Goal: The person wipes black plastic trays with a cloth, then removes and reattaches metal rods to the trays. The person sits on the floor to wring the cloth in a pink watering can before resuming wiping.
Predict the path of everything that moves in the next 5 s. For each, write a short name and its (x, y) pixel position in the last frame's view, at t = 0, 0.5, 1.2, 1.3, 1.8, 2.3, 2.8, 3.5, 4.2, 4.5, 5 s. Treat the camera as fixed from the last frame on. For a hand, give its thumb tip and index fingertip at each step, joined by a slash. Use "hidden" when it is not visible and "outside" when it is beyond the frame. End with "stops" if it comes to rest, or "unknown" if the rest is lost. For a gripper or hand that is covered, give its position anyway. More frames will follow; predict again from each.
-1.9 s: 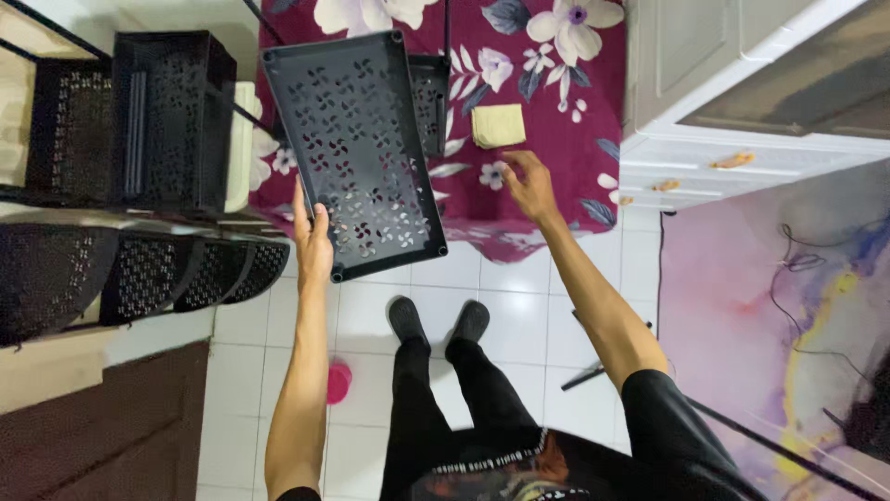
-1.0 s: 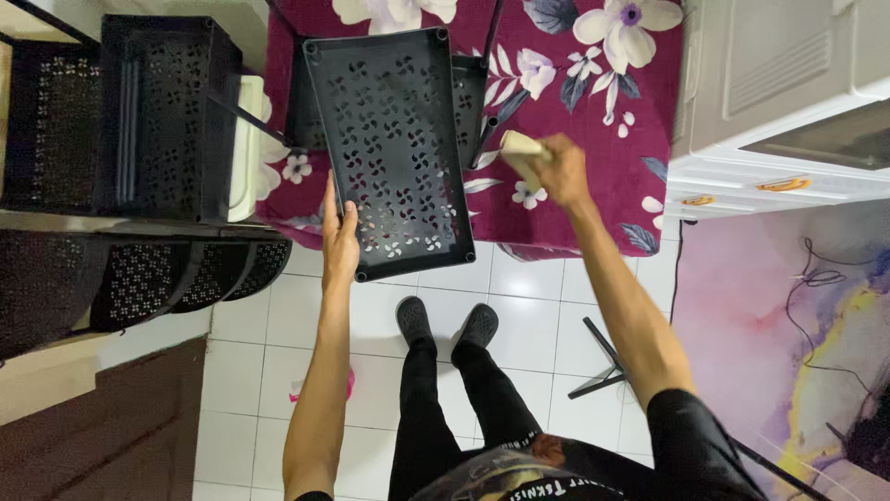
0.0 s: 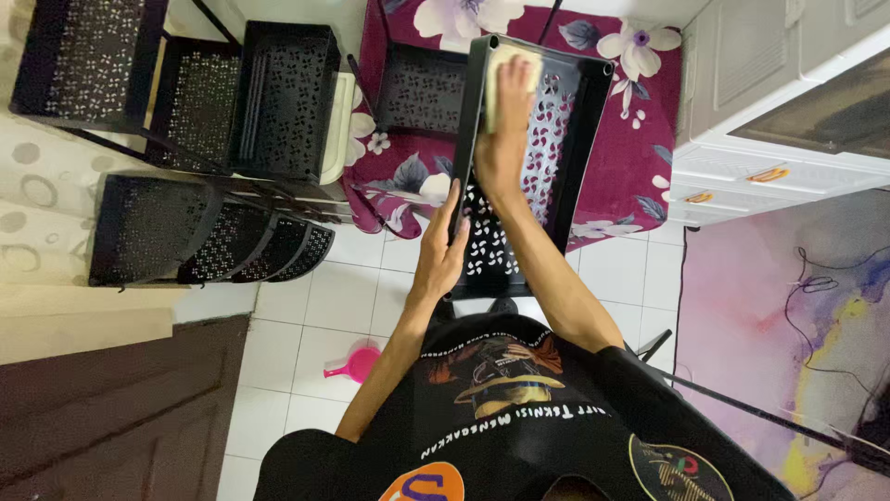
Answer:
black perforated plastic tray: (528, 174) (501, 134) (549, 149) (538, 127) (557, 116) (523, 77) (525, 65) (529, 89) (517, 86) (523, 86) (550, 114)
folded pale yellow cloth: (510, 81) (490, 173) (601, 94) (582, 131) (628, 7) (556, 172) (513, 193) (532, 174) (545, 164) (545, 186) (651, 50)
left hand: (464, 219)/(452, 182) (444, 194)/(427, 155) (485, 208)/(473, 166) (485, 198)/(468, 160) (489, 191)/(475, 151) (472, 168)/(455, 130) (479, 140)/(453, 103) (470, 161)/(455, 121) (462, 156)/(449, 115) (466, 145)/(450, 104) (494, 170)/(477, 129)
right hand: (503, 117)/(504, 62) (508, 203)/(486, 158) (588, 142)/(601, 79) (568, 181)/(576, 124) (624, 76)/outside (554, 212)/(555, 161) (507, 236)/(494, 203) (555, 179)/(536, 154) (539, 198)/(528, 169) (540, 221)/(527, 187) (619, 107)/(663, 43)

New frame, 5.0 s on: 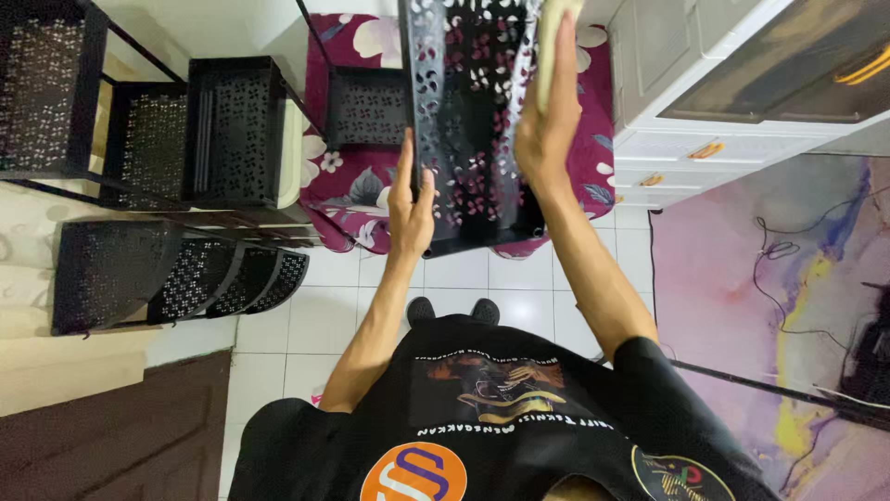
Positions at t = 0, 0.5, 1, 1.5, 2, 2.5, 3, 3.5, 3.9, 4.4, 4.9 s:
black perforated plastic tray: (473, 111) (469, 104) (497, 129) (488, 135) (495, 140) (445, 142) (429, 107) (421, 82) (397, 85) (382, 71) (375, 83)
folded pale yellow cloth: (553, 42) (483, 195) (525, 102) (566, 44) (449, 33) (432, 9) (524, 47) (568, 40) (506, 157) (480, 217) (495, 194)
left hand: (428, 171)/(407, 133) (418, 171)/(397, 136) (439, 192)/(421, 154) (431, 188)/(414, 150) (428, 200)/(413, 162) (393, 205)/(375, 169) (386, 182)/(362, 146) (371, 153)/(347, 114) (356, 155)/(326, 118) (370, 149)/(327, 128) (374, 158)/(331, 140)
right hand: (535, 98)/(561, 34) (488, 230)/(474, 190) (514, 160)/(514, 92) (558, 77)/(590, 30) (455, 76)/(459, 14) (477, 43)/outside (536, 82)/(533, 27) (562, 72)/(575, 24) (504, 179)/(509, 130) (490, 225)/(502, 182) (495, 206)/(516, 169)

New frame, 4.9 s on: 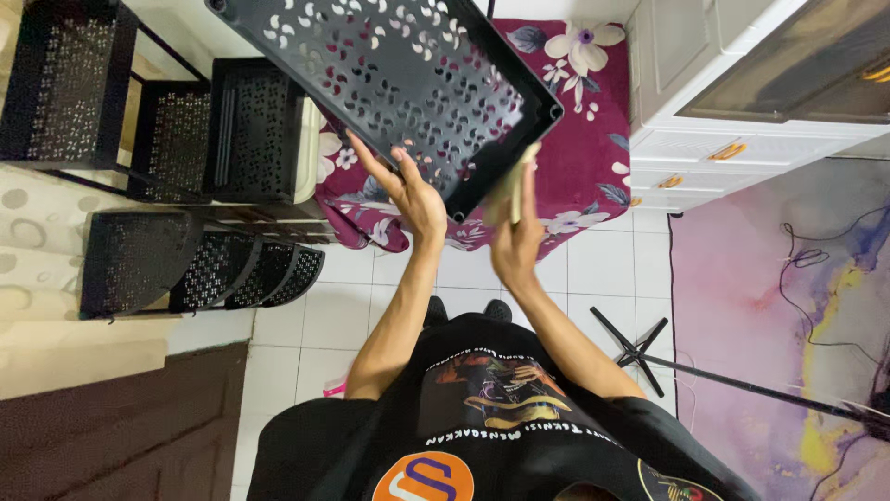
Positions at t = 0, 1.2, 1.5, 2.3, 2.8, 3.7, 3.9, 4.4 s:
black perforated plastic tray: (396, 77) (387, 129) (398, 146) (396, 158) (402, 94) (416, 34) (414, 35) (408, 34)
folded pale yellow cloth: (512, 188) (518, 159) (490, 177) (500, 173) stops
left hand: (393, 151)/(351, 133) (360, 176)/(341, 152) (369, 187)/(352, 165) (343, 189)/(334, 148) (277, 93)/(243, 56) (319, 35)/(317, 14) (317, 34)/(316, 14) (311, 32)/(313, 16)
right hand: (511, 201)/(533, 163) (532, 164)/(531, 142) (501, 177)/(499, 167) (473, 82)/(473, 42) (514, 40)/(507, 32) (513, 44)/(516, 43) stops

